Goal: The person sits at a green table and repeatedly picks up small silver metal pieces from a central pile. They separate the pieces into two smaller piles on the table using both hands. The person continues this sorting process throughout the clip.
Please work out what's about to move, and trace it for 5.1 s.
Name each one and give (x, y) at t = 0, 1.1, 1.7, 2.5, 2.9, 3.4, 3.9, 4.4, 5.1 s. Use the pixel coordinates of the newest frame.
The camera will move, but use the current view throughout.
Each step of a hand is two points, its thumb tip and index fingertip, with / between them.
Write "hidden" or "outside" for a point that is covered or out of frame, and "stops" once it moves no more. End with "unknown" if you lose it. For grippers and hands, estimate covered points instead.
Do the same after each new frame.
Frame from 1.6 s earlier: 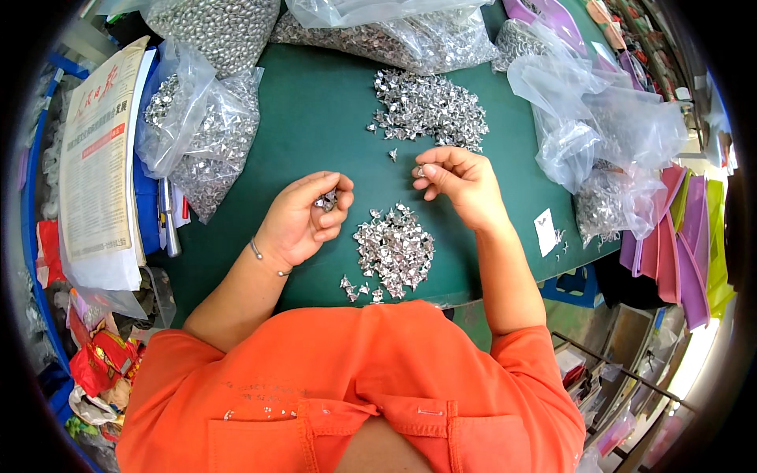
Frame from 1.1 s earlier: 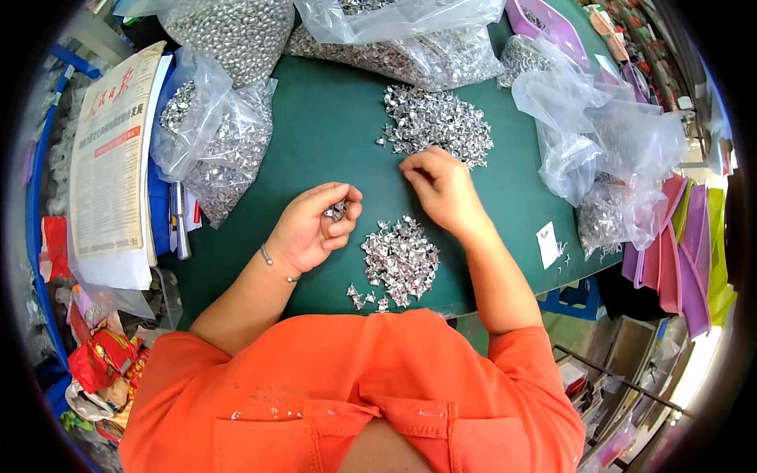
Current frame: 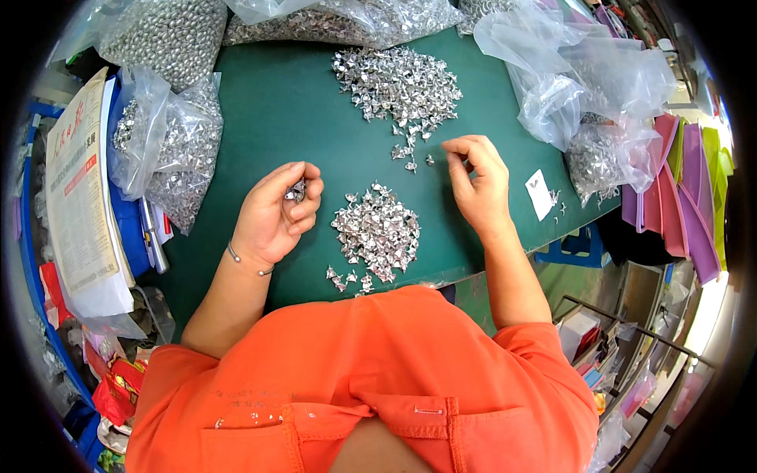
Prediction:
small silver metal piece: hidden (399, 152) (399, 152) (399, 152) (399, 156) (422, 161) (439, 179) hidden hidden
right hand: (447, 159)/(444, 152) (437, 174)/(436, 167) (421, 189)/(418, 179) (426, 186)/(428, 181) (402, 162)/(400, 149) (425, 169)/(425, 158) (435, 194)/(442, 183) (419, 174)/(427, 166) (417, 156)/(419, 150)

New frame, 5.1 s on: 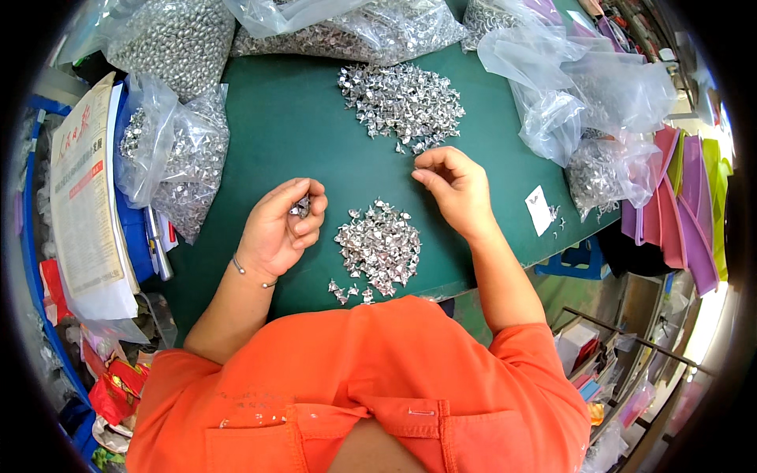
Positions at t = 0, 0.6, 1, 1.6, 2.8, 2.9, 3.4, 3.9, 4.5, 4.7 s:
small silver metal piece: hidden hidden (416, 167) (431, 200) hidden hidden hidden hidden hidden hidden
small silver metal piece: hidden hidden hidden (433, 175) (440, 200) (442, 199) hidden hidden hidden hidden
right hand: (419, 172)/(421, 166) (404, 160)/(399, 150) (424, 168)/(419, 162) (475, 165)/(466, 154) (443, 208)/(447, 195) (444, 208)/(450, 193) (442, 161)/(443, 151) (436, 172)/(428, 164) (444, 168)/(442, 162) (451, 166)/(449, 160)

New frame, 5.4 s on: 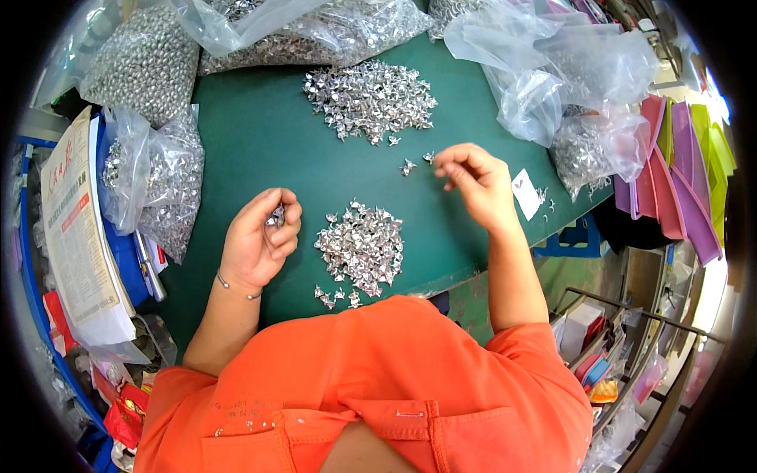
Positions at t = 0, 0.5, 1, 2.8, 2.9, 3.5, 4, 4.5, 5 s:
handful of small silver metal pieces: (276, 216) (276, 215) (276, 216) (305, 212) (306, 212) stops
small silver metal piece: (429, 157) (440, 163) (419, 165) (438, 185) (438, 185) hidden hidden hidden hidden
left hand: (272, 191)/(290, 197) (271, 192)/(288, 198) (272, 191)/(290, 197) (304, 184)/(320, 188) (304, 185)/(321, 190) (314, 189)/(329, 195) (314, 189)/(331, 196) (312, 189)/(327, 195) (309, 187)/(325, 192)
right hand: (446, 166)/(441, 160) (448, 158)/(442, 157) (421, 170)/(418, 157) (441, 158)/(435, 150) (439, 165)/(434, 156) (447, 190)/(444, 182) (430, 188)/(429, 179) (425, 199)/(420, 187) (426, 173)/(423, 169)

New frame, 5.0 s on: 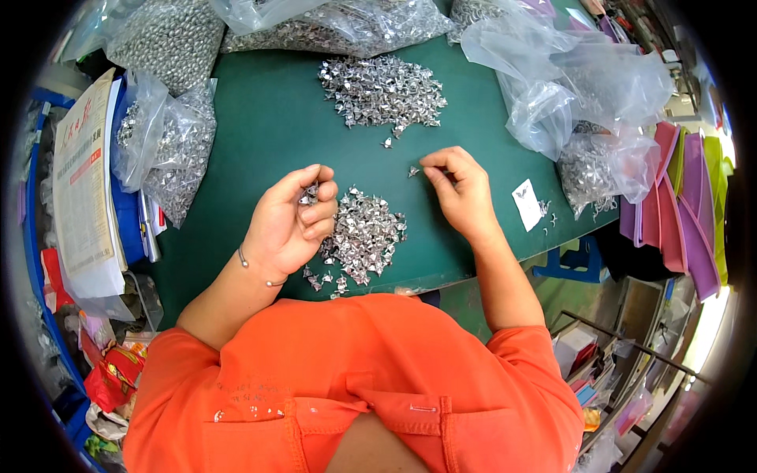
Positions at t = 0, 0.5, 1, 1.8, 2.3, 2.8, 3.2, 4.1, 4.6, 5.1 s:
handful of small silver metal pieces: (309, 194) (330, 194) (314, 189) stops
left hand: (310, 168)/(325, 173) (324, 168)/(347, 170) (308, 166)/(324, 167) (308, 168)/(325, 168) (310, 169)/(326, 170) (309, 169)/(325, 170) (307, 169)/(323, 170) (307, 168)/(322, 170) (310, 170)/(330, 169) (308, 168)/(331, 169)
right hand: (428, 170)/(425, 166) (397, 145)/(392, 137) (402, 151)/(403, 146) (402, 178)/(389, 165) (439, 154)/(421, 141) (426, 170)/(426, 161) (421, 193)/(422, 186) (402, 167)/(406, 159) (405, 174)/(404, 165) (396, 168)/(398, 159)

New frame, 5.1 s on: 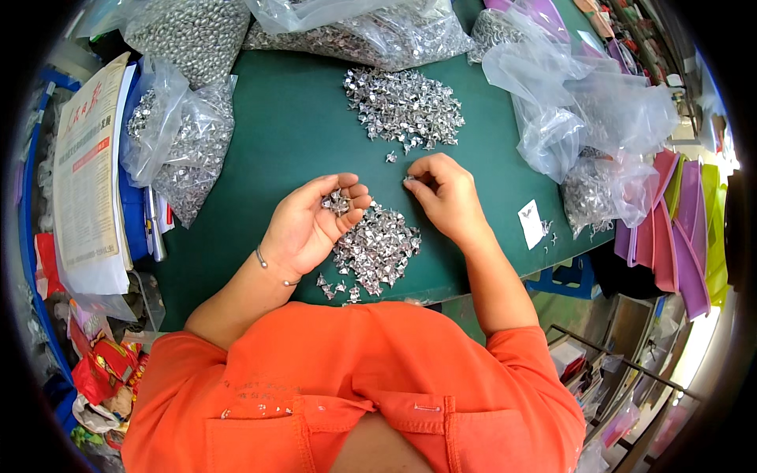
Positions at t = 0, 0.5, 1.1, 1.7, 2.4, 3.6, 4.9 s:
small silver metal piece: (390, 157) (390, 157) (390, 157) (412, 167) hidden hidden hidden
small silver metal piece: hidden hidden hidden hidden hidden (404, 173) (452, 173)
left hand: (329, 177)/(351, 180) (327, 176)/(345, 178) (324, 176)/(342, 177) (327, 175)/(344, 178) (327, 176)/(344, 177) (340, 183)/(367, 186) (328, 177)/(347, 180)
right hand: (413, 183)/(415, 174) (413, 195)/(406, 188) (419, 211)/(417, 205) (418, 166)/(413, 158) (428, 174)/(405, 164) (428, 159)/(432, 151) (460, 174)/(456, 167)

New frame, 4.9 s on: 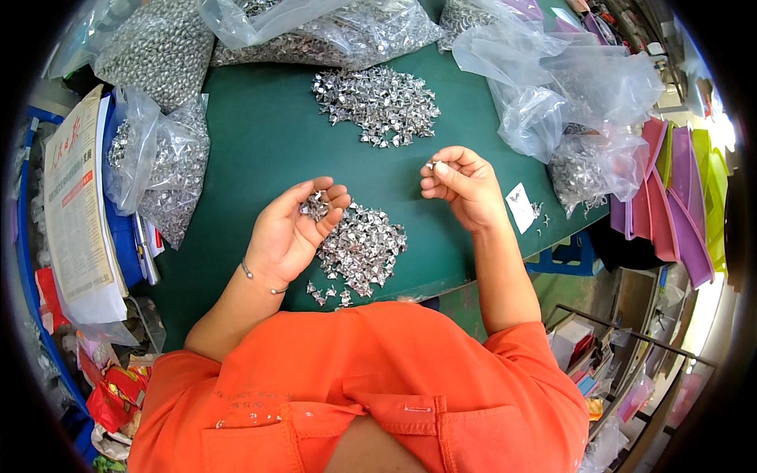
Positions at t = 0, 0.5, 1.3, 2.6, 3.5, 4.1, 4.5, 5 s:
right hand: (439, 165)/(435, 159) (444, 171)/(444, 166) (400, 165)/(387, 158) (395, 193)/(406, 186) (395, 182)/(401, 176) (445, 166)/(430, 155) (429, 181)/(432, 174) (427, 183)/(429, 175)

